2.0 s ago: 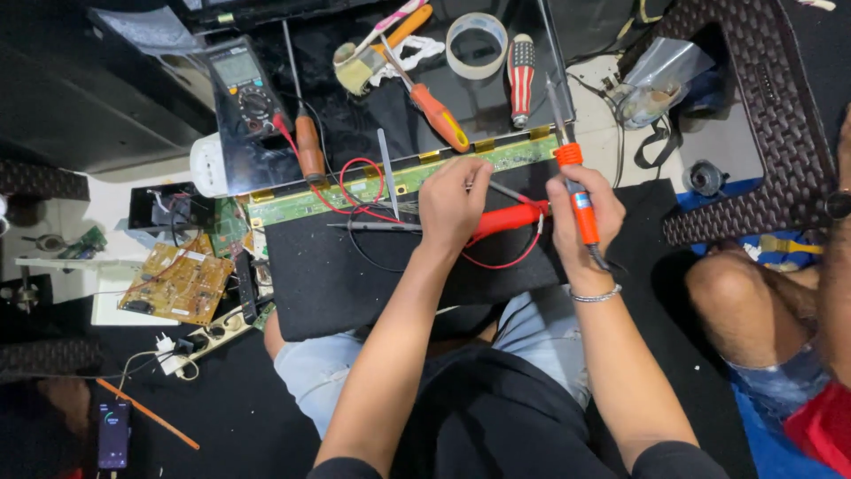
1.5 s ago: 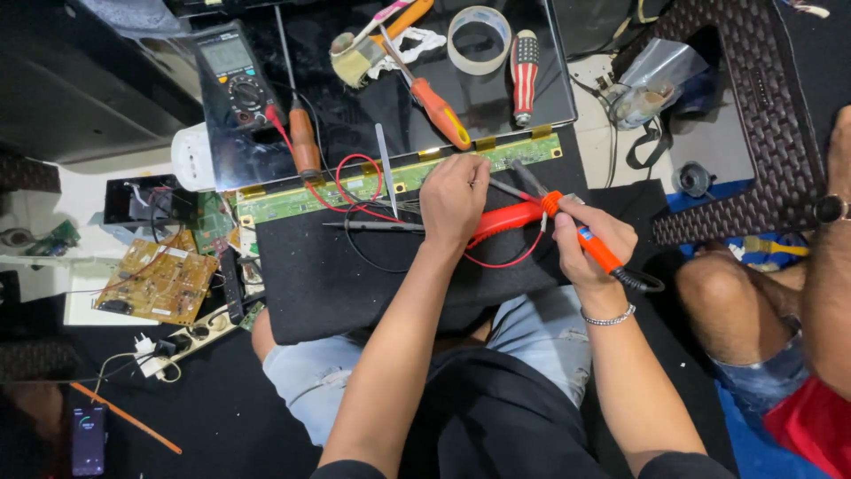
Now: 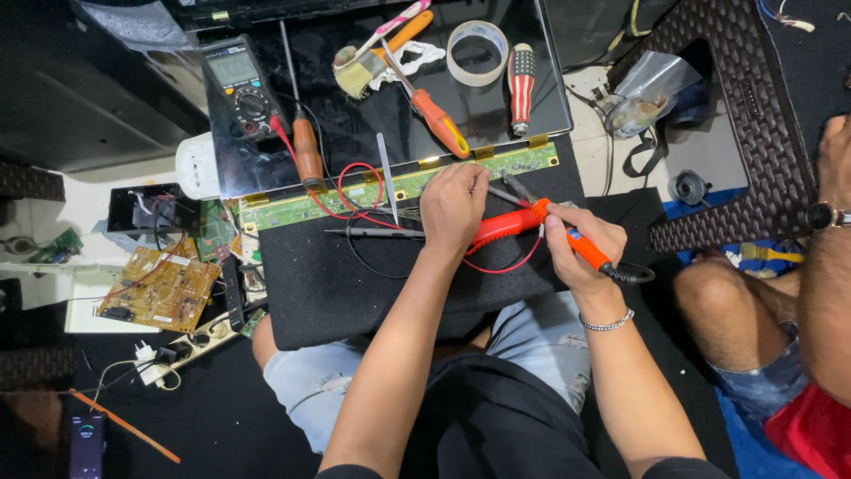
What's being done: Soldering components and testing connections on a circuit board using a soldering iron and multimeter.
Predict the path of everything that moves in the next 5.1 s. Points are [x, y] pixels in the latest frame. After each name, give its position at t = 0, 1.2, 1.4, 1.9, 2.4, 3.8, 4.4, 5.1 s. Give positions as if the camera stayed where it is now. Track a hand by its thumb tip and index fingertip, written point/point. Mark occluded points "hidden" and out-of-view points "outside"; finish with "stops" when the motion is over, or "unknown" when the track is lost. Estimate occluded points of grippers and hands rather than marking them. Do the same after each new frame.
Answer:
orange soldering iron: [551, 217] [563, 212] [585, 204] [571, 185] [564, 213] [546, 228] [566, 224] [562, 223]
grey multimeter probe with red lead: [509, 198] [509, 198] [509, 202] [500, 219] [490, 208] stops
left hand: [485, 170]/[484, 176] [479, 183]/[477, 191] [492, 183]/[488, 188] [500, 195]/[486, 199] [486, 168]/[481, 173] [488, 170]/[481, 174] [485, 164]/[479, 168] [494, 167]/[486, 175]
right hand: [551, 214]/[546, 208] [568, 210]/[562, 203] [592, 210]/[590, 195] [554, 199]/[563, 177] [564, 225]/[561, 205] [552, 228]/[544, 216] [580, 232]/[572, 212] [576, 223]/[565, 210]

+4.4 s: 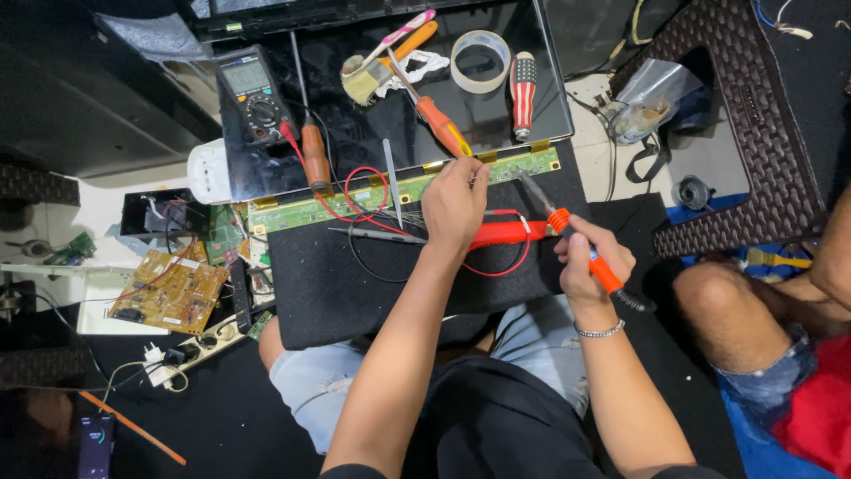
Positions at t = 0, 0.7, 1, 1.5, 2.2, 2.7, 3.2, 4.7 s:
right hand: [580, 235]/[572, 215] [576, 227]/[565, 214] [573, 226]/[564, 213] [573, 228]/[563, 215] [574, 231]/[565, 217] [572, 232]/[562, 218] [570, 232]/[560, 220] [564, 231]/[554, 219]

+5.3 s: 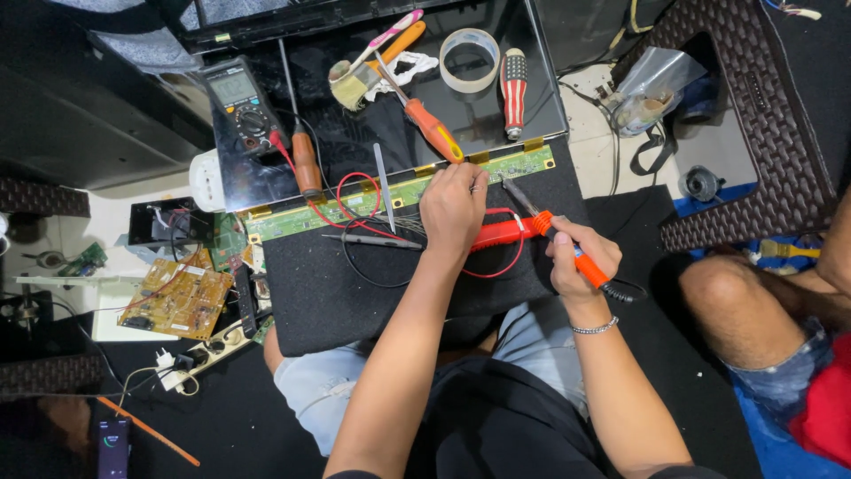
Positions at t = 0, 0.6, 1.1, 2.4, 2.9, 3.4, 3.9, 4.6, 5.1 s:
orange soldering iron: [549, 230] [575, 222] [637, 193] [569, 217] [569, 218] [559, 222] stops
right hand: [562, 231]/[552, 219] [590, 230]/[582, 210] [656, 198]/[655, 187] [580, 212]/[579, 206] [580, 214]/[578, 207] [566, 218]/[566, 212] stops

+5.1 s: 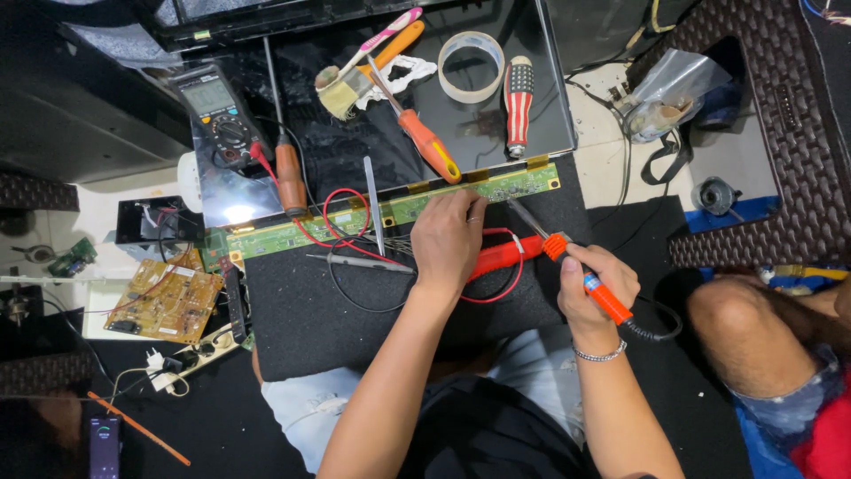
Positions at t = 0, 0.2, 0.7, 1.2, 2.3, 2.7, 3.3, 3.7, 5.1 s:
orange soldering iron: [564, 254] [562, 254] [560, 254] [563, 254] [561, 253] [561, 254] [561, 252] [561, 251] [626, 241]
right hand: [570, 256]/[569, 246] [568, 253]/[568, 245] [564, 253]/[565, 245] [567, 256]/[568, 246] [566, 252]/[567, 244] [567, 254]/[567, 246] [567, 253]/[567, 245] [567, 253]/[566, 243] [649, 244]/[640, 233]

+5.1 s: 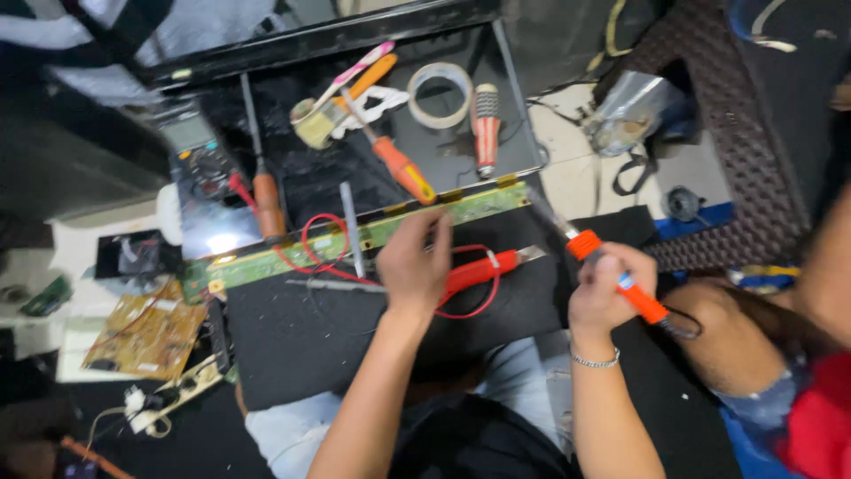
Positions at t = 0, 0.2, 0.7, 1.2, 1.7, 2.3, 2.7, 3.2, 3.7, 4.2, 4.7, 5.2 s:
orange soldering iron: [593, 253] [633, 188] [553, 156] hidden hidden [580, 171] stops
grey multimeter probe with red lead: [459, 249] [459, 249] [459, 249] [459, 249] [498, 213] [502, 222] [499, 235] [500, 219] [501, 219] [504, 225] [520, 219] [547, 218]
left hand: [448, 220]/[446, 219] [421, 238]/[422, 235] [422, 257]/[422, 249] [464, 232]/[463, 231] [443, 214]/[444, 212] [436, 214]/[435, 214] [446, 226]/[443, 213] [431, 226]/[425, 228] [430, 226]/[427, 228] [431, 226]/[428, 228] [433, 227]/[429, 232] [435, 223]/[433, 224]
right hand: [613, 255]/[605, 245] [652, 182]/[648, 191] [576, 159]/[554, 159] [652, 153]/[646, 151] [532, 188]/[543, 188] [490, 208]/[489, 203] [484, 222]/[482, 209] [508, 197]/[506, 188] [502, 193]/[497, 189] [506, 195]/[501, 190] [507, 193]/[503, 189] [516, 196]/[511, 190]

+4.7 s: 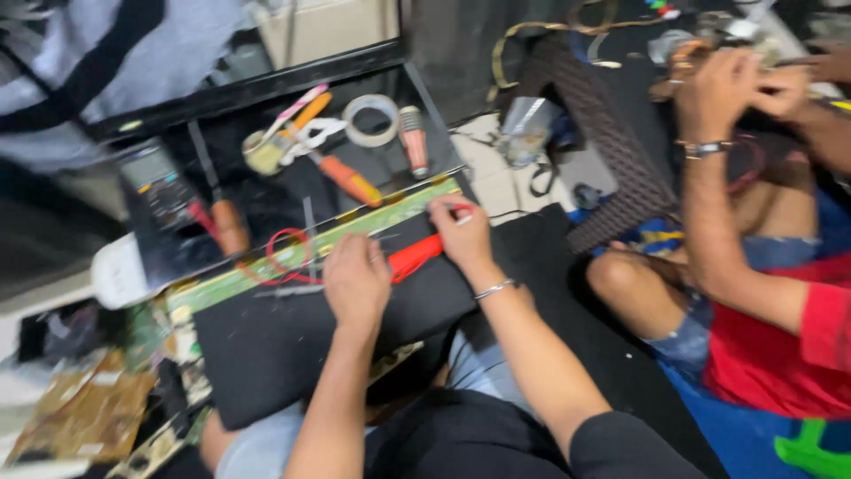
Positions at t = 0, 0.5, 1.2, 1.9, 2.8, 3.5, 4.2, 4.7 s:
grey multimeter probe with red lead: [443, 209] [467, 201] [477, 201] [444, 211] [434, 211] stops

